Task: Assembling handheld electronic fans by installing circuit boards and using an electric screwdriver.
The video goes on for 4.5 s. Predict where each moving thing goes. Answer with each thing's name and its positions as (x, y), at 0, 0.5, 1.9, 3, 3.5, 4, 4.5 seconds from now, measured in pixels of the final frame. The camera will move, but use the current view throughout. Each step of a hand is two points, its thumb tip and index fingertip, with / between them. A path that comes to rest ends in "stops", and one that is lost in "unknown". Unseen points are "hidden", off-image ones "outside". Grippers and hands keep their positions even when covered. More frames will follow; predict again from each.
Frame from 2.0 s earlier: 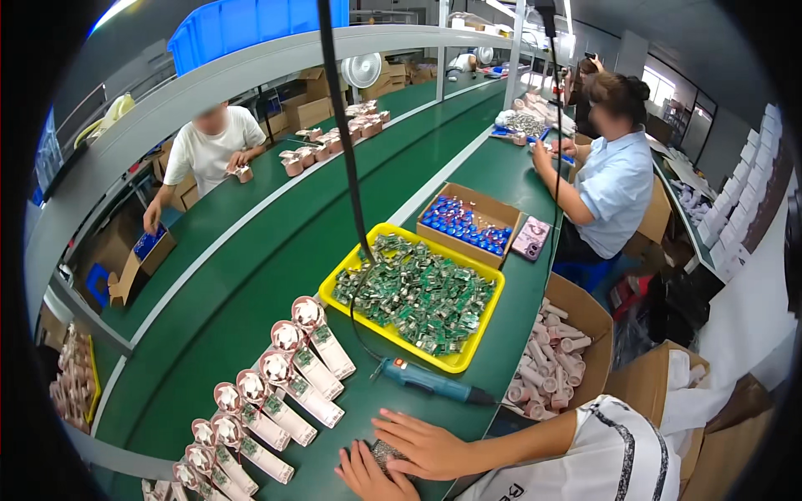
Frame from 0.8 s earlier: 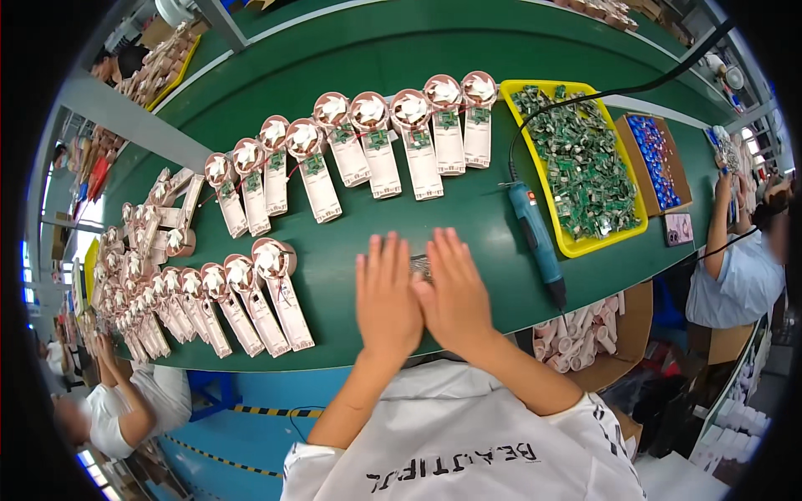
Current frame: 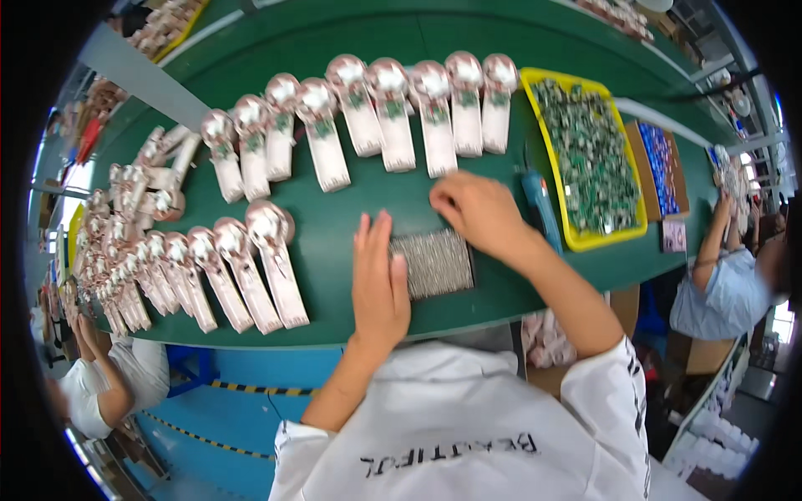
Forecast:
black tray of screws: (431, 263) (422, 267) (397, 237) hidden hidden hidden hidden
left hand: (400, 257)/(387, 220) (364, 279)/(354, 246) (399, 251)/(390, 217) (420, 252)/(413, 220) (421, 228)/(423, 237) (419, 234)/(416, 244) (438, 243)/(428, 253)
right hand: (442, 206)/(445, 205) (492, 303)/(492, 290) (400, 251)/(409, 219) (383, 242)/(397, 213) (392, 231)/(398, 227) (386, 229)/(390, 217) (398, 237)/(402, 227)

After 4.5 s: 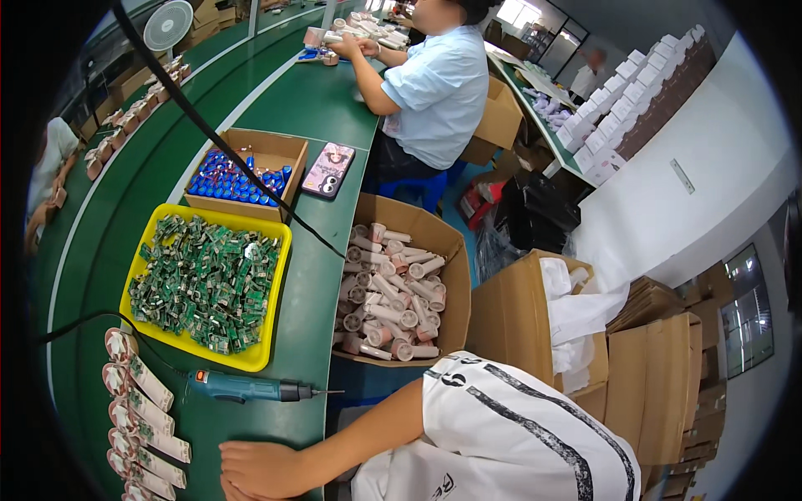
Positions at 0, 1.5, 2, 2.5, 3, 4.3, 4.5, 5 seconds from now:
left hand: (240, 486)/(251, 489) (251, 482)/(226, 474) (250, 500)/(228, 496) (253, 487)/(229, 480) (251, 497)/(229, 490) (252, 486)/(229, 477) (246, 479)/(224, 470) (257, 482)/(233, 477)
right hand: (241, 491)/(235, 482) (246, 479)/(230, 471) outside/(230, 494) (246, 487)/(231, 478) (250, 497)/(231, 487) (252, 487)/(233, 476) (246, 478)/(227, 467) (253, 472)/(228, 460)

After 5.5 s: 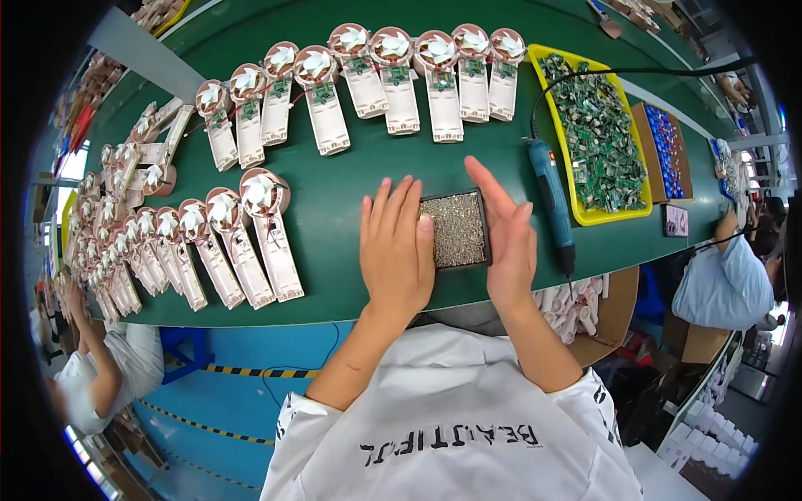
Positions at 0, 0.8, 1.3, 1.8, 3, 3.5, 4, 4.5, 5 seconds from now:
black tray of screws: (446, 230) (434, 225) (432, 212) (431, 201) (501, 222) (489, 212) (496, 202) stops
left hand: (424, 215)/(417, 184) (413, 209)/(402, 172) (412, 196)/(395, 158) (409, 183)/(391, 148) (504, 203)/(505, 169) (487, 188)/(513, 140) (286, 222)/(349, 173) (302, 214)/(352, 188) (310, 216)/(358, 194)
right hand: (532, 196)/(475, 163) (513, 182)/(456, 149) (495, 174)/(451, 146) (488, 170)/(450, 144) (562, 230)/(547, 191) (497, 262)/(501, 237) (427, 248)/(427, 242) (530, 227)/(533, 223) (522, 231)/(523, 224)

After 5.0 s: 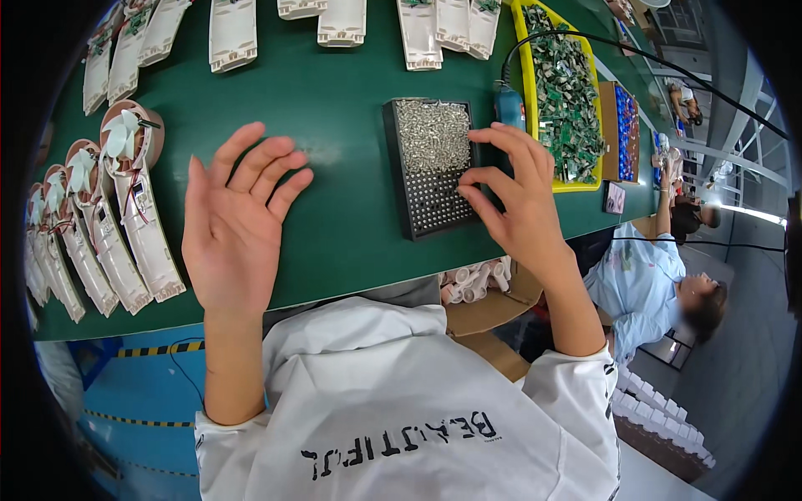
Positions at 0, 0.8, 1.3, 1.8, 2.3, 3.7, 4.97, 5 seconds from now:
pink handheld fan housing: (140, 200) (140, 200) (140, 200) (140, 200) (140, 200) (320, 210) (311, 181) (311, 178)
small green circuit board: hidden hidden (580, 168) (494, 187) (325, 236) (330, 211) (446, 221) (492, 208)
left hand: (187, 165)/(258, 127) (387, 242)/(382, 136) (405, 212)/(402, 106) (354, 206)/(347, 167) (155, 257)/(124, 222) (269, 215)/(274, 202) (246, 180)/(238, 176) (246, 181)/(238, 172)
right hand: (473, 189)/(477, 182) (437, 234)/(478, 178) (572, 169)/(586, 155) (590, 153)/(591, 150) (344, 230)/(330, 223) (344, 224)/(348, 213) (427, 258)/(432, 205) (472, 244)/(484, 189)

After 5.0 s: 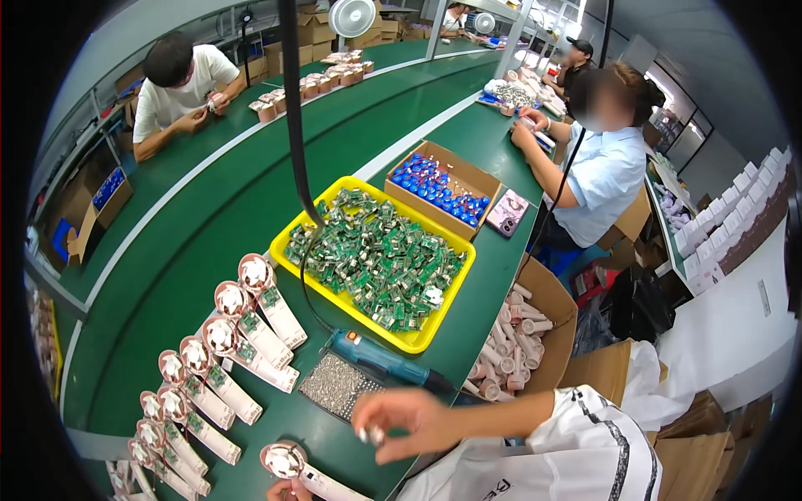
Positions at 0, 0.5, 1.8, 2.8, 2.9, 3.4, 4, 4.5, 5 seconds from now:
small green circuit board: (371, 435) (374, 484) hidden (432, 291) (438, 299) (410, 466) (418, 483) (419, 496) (412, 494)
left hand: (297, 485)/(290, 483) outside outside outside outside outside/(334, 493) (414, 494)/(378, 489) outside/(376, 500) outside
right hand: (377, 462)/(356, 433) (383, 499)/(357, 482) (427, 364)/(410, 325) (429, 303)/(422, 282) (435, 316)/(427, 291) (415, 485)/(387, 459) (429, 492)/(404, 478) outside/(403, 492) outside/(397, 490)

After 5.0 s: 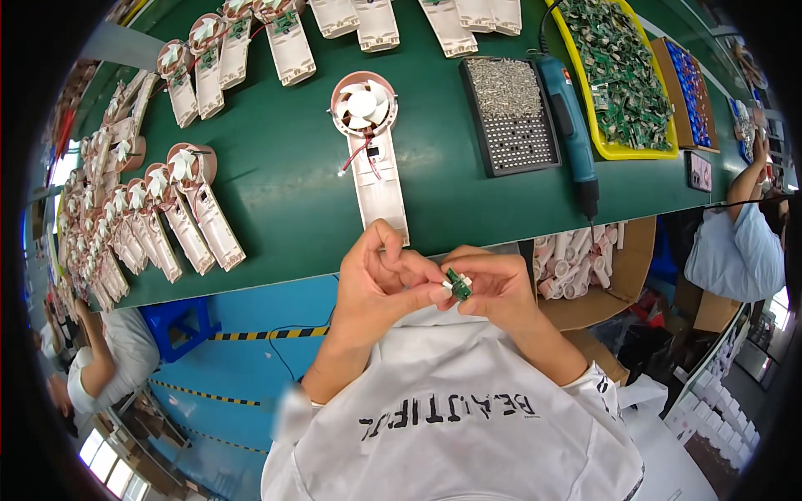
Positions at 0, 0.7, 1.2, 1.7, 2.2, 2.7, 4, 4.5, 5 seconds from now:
small green circuit board: (457, 284) (463, 280) (465, 289) (468, 280) (441, 292) (456, 298) (477, 280) (478, 283) (467, 278)
left hand: (442, 287)/(390, 258) (450, 291)/(413, 246) (451, 291)/(421, 275) (450, 286)/(429, 266) (433, 295)/(399, 250) (451, 304)/(410, 261) (467, 290)/(425, 253) (465, 291)/(427, 253) (453, 291)/(400, 251)
right hand: (457, 310)/(444, 265) (459, 305)/(459, 258) (461, 308)/(463, 267) (459, 300)/(462, 262) (449, 311)/(437, 275) (458, 317)/(451, 282) (477, 308)/(467, 262) (476, 306)/(467, 263) (474, 294)/(467, 255)

